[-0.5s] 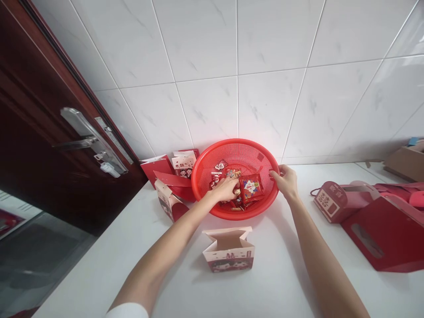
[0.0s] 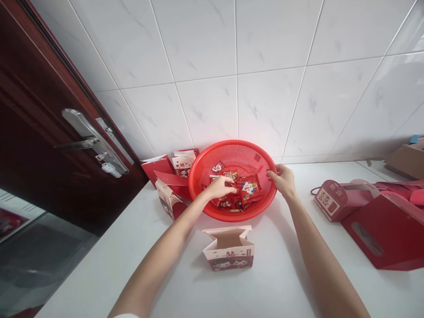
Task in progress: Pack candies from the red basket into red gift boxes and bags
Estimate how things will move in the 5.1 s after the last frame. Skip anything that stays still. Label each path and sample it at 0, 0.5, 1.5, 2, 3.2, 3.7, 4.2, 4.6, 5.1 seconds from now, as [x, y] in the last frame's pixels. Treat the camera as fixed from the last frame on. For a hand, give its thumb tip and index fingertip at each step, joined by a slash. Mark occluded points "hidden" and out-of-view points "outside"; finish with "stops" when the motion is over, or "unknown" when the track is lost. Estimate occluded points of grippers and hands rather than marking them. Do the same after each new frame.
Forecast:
red and white candy packet: hidden hidden hidden hidden [228, 180] [228, 184] [222, 188] [224, 187] [234, 189]
left hand: [236, 190]/[234, 190] [236, 204]/[229, 199] [218, 164]/[217, 167] [218, 173]/[212, 167] [232, 179]/[227, 170] [231, 183]/[227, 173] [228, 185]/[225, 176] [232, 181]/[231, 175] [229, 181]/[223, 182]

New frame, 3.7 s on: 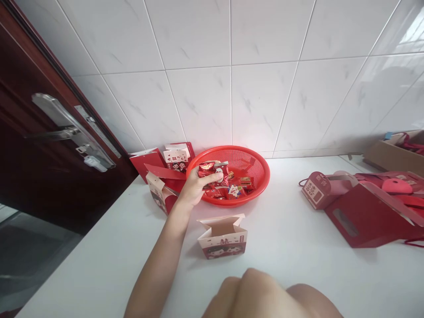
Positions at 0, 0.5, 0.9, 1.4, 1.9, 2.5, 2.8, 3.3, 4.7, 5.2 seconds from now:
red and white candy packet: [221, 175] [218, 176] [221, 175] [230, 178] [232, 179] [229, 181] [228, 181] [228, 181] [229, 199] [232, 197]
red and gold wrapped candy: [207, 168] [202, 168] [203, 170] [202, 172] [207, 174] [205, 178] [203, 178] [202, 181] [213, 175] [214, 183]
left hand: [225, 175]/[220, 165] [221, 176]/[219, 168] [225, 172]/[224, 166] [222, 172]/[217, 173] [227, 174]/[225, 173] [226, 171]/[225, 176] [225, 171]/[223, 176] [221, 171]/[221, 175] [208, 167]/[225, 168] [218, 174]/[228, 174]

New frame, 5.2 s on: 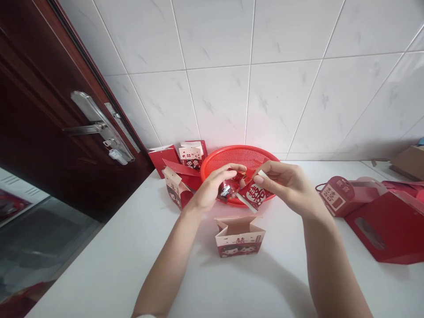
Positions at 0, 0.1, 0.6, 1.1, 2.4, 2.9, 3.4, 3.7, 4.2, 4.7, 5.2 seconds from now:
red and white candy packet: [254, 194] [258, 195] [249, 213] [245, 222] hidden hidden hidden hidden hidden hidden hidden
small dark wrapped candy: [225, 191] hidden hidden hidden [219, 209] [244, 183] [246, 185] [246, 184] [248, 186] [248, 190] [245, 191]
red and gold wrapped candy: [233, 179] [229, 186] [206, 221] [215, 215] [221, 195] [216, 188] [216, 191] [216, 192] [219, 197] [220, 195] [223, 193]
left hand: [238, 171]/[247, 172] [241, 184]/[243, 181] [225, 229]/[229, 236] [225, 229]/[228, 228] [225, 169]/[241, 173] [239, 187]/[241, 183] [240, 188]/[242, 189] [241, 190]/[238, 202] [244, 195]/[238, 212] [246, 192]/[246, 198] [246, 189]/[246, 196]
right hand: [252, 176]/[257, 185] [258, 177]/[261, 186] [247, 202]/[246, 204] [244, 210]/[238, 218] [227, 201]/[229, 208] [248, 175]/[258, 182] [248, 177]/[249, 182] [248, 175]/[250, 182] [246, 176]/[249, 185] [246, 180]/[248, 188] [243, 187]/[244, 187]

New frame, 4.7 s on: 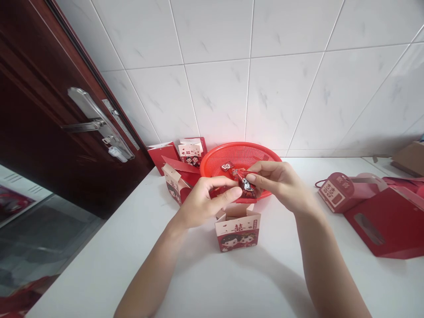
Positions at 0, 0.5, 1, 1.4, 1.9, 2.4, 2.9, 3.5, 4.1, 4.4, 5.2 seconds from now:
small dark wrapped candy: [246, 185] [243, 187] [240, 178] [238, 181] [238, 180] [239, 184] [239, 185] [243, 205] hidden hidden hidden
red and gold wrapped candy: [219, 191] [221, 189] [219, 186] [216, 186] [217, 186] [213, 184] [212, 185] [201, 177] [209, 185] [219, 195] [237, 178]
left hand: [244, 188]/[245, 194] [245, 185]/[244, 192] [243, 181]/[240, 189] [244, 185]/[238, 189] [243, 183]/[240, 186] [234, 174]/[228, 195] [235, 175]/[230, 193] [220, 168]/[224, 168] [233, 180]/[233, 182] [219, 165]/[237, 169] [243, 185]/[242, 185]
right hand: [244, 176]/[246, 184] [241, 182]/[243, 183] [237, 191]/[251, 195] [233, 191]/[253, 198] [234, 192]/[251, 196] [238, 196]/[249, 197] [239, 196]/[248, 195] [247, 211]/[256, 210] [253, 214]/[252, 217] [235, 195]/[237, 196] [240, 184]/[249, 190]

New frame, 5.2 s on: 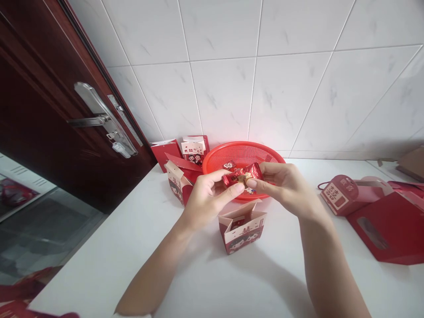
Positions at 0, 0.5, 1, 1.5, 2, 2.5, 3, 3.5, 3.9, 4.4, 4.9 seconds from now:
left hand: [247, 184]/[247, 184] [247, 182]/[250, 175] [247, 182]/[250, 176] [247, 182]/[250, 173] [246, 186]/[244, 169] [243, 184]/[240, 171] [248, 192]/[245, 169] [249, 192]/[247, 171] [247, 192]/[250, 173] [246, 192]/[252, 174] [246, 190]/[255, 175]
right hand: [245, 182]/[253, 189] [246, 175]/[249, 184] [244, 178]/[243, 182] [246, 181]/[245, 182] [249, 186]/[253, 178] [246, 194]/[245, 176] [250, 170]/[249, 178] stops

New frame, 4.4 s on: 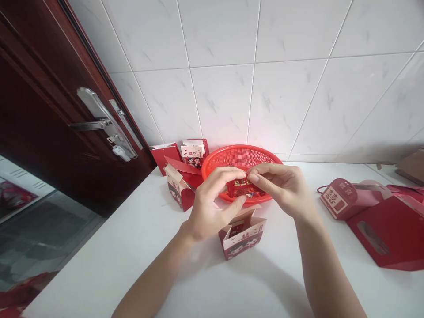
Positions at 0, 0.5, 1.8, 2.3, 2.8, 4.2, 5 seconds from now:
paper gift bag with cartoon couple: [242, 236] [242, 236] [242, 236] [241, 237] [240, 235] [240, 235] [251, 257]
red and gold wrapped candy: [242, 187] [243, 188] [247, 193] [246, 211] [241, 217] hidden hidden
left hand: [244, 196]/[250, 178] [244, 194]/[252, 179] [245, 206]/[246, 204] [234, 225]/[240, 230] [229, 227]/[238, 216] [234, 218]/[248, 216] [237, 225]/[236, 218]
right hand: [247, 176]/[247, 182] [248, 174]/[249, 183] [253, 189]/[252, 192] [252, 208]/[250, 212] [251, 209]/[246, 215] unknown

